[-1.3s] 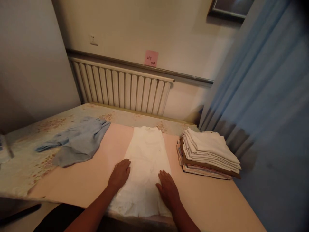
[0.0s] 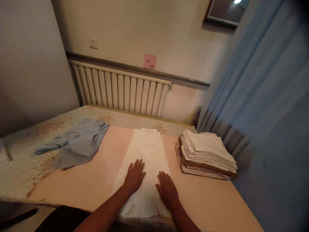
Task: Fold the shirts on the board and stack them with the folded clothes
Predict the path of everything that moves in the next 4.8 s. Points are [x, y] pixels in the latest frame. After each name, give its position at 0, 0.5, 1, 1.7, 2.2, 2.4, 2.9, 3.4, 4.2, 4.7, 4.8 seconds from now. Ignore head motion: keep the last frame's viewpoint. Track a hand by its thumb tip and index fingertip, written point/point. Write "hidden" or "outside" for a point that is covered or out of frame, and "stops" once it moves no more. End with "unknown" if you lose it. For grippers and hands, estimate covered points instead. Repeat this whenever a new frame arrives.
left hand: [142, 171]/[144, 163] [144, 174]/[146, 165] [144, 174]/[145, 164] [144, 174]/[145, 165] [143, 179]/[144, 169] [142, 184]/[144, 172] [132, 195]/[135, 183] [109, 193]/[113, 184] [117, 180]/[120, 174] [119, 177]/[123, 170] [117, 180]/[123, 169]
right hand: [158, 184]/[157, 175] [157, 177]/[158, 166] [157, 166]/[160, 158] [157, 179]/[159, 169] [158, 193]/[159, 180] [159, 196]/[160, 182] [166, 212]/[165, 197] [182, 219]/[178, 208] [178, 201]/[170, 190] [176, 187]/[170, 176] [176, 188]/[168, 177]

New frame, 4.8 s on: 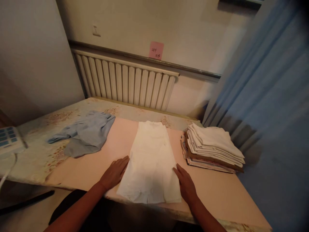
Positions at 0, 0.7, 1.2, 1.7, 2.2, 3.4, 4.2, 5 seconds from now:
white shirt: [152, 160] [151, 162] [153, 177] [151, 155] [151, 160] [152, 165] stops
left hand: [126, 169]/[130, 159] [126, 169]/[135, 162] [124, 199]/[137, 191] [134, 157]/[135, 162] [132, 171]/[133, 170] [148, 171]/[149, 160] stops
right hand: [182, 178]/[174, 168] [176, 180]/[170, 172] [181, 203]/[176, 194] [171, 160]/[172, 165] [175, 170]/[178, 175] [179, 172]/[176, 177] [178, 173]/[177, 167] [160, 172]/[160, 163]

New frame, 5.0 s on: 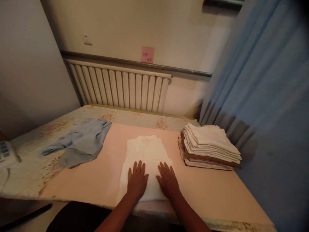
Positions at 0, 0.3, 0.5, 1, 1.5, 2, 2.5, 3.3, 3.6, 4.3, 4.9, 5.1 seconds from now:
left hand: [145, 174]/[145, 164] [154, 183]/[155, 172] [152, 181]/[153, 170] [142, 174]/[142, 164] stops

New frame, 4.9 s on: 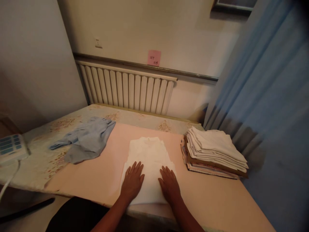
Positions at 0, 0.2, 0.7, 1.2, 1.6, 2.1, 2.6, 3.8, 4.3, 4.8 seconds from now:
left hand: [142, 175]/[143, 165] [142, 175]/[144, 165] [142, 175]/[143, 165] [142, 175]/[143, 165] [142, 175]/[146, 166] [149, 178]/[151, 168] [145, 177]/[147, 167] [151, 181]/[152, 172] [148, 204]/[153, 186] [124, 199]/[132, 187]
right hand: [161, 178]/[160, 170] [160, 177]/[160, 170] [147, 182]/[145, 173] [154, 178]/[152, 169] [154, 177]/[153, 169] [155, 177]/[153, 169] [155, 178]/[154, 169] [163, 202]/[161, 186] [172, 201]/[161, 188] [177, 194]/[171, 185]

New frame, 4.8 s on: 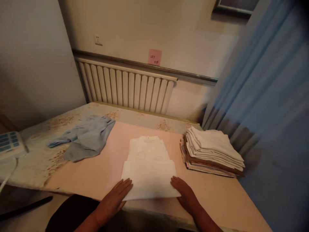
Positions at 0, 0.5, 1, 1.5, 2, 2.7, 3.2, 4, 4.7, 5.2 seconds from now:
white shirt: [149, 169] [149, 168] [150, 168] [150, 167] [152, 183] [152, 165] [150, 168] stops
left hand: [124, 196]/[133, 185] [119, 184]/[129, 174] [126, 173]/[135, 165] [129, 174]/[135, 165] [123, 194]/[128, 185] [128, 164]/[128, 168] [128, 168]/[126, 165] [145, 168]/[145, 159] stops
right hand: [177, 192]/[170, 183] [177, 188]/[173, 177] [173, 176]/[168, 170] [170, 171]/[166, 166] [179, 187]/[177, 187] [176, 166]/[174, 169] [175, 170]/[174, 173] stops

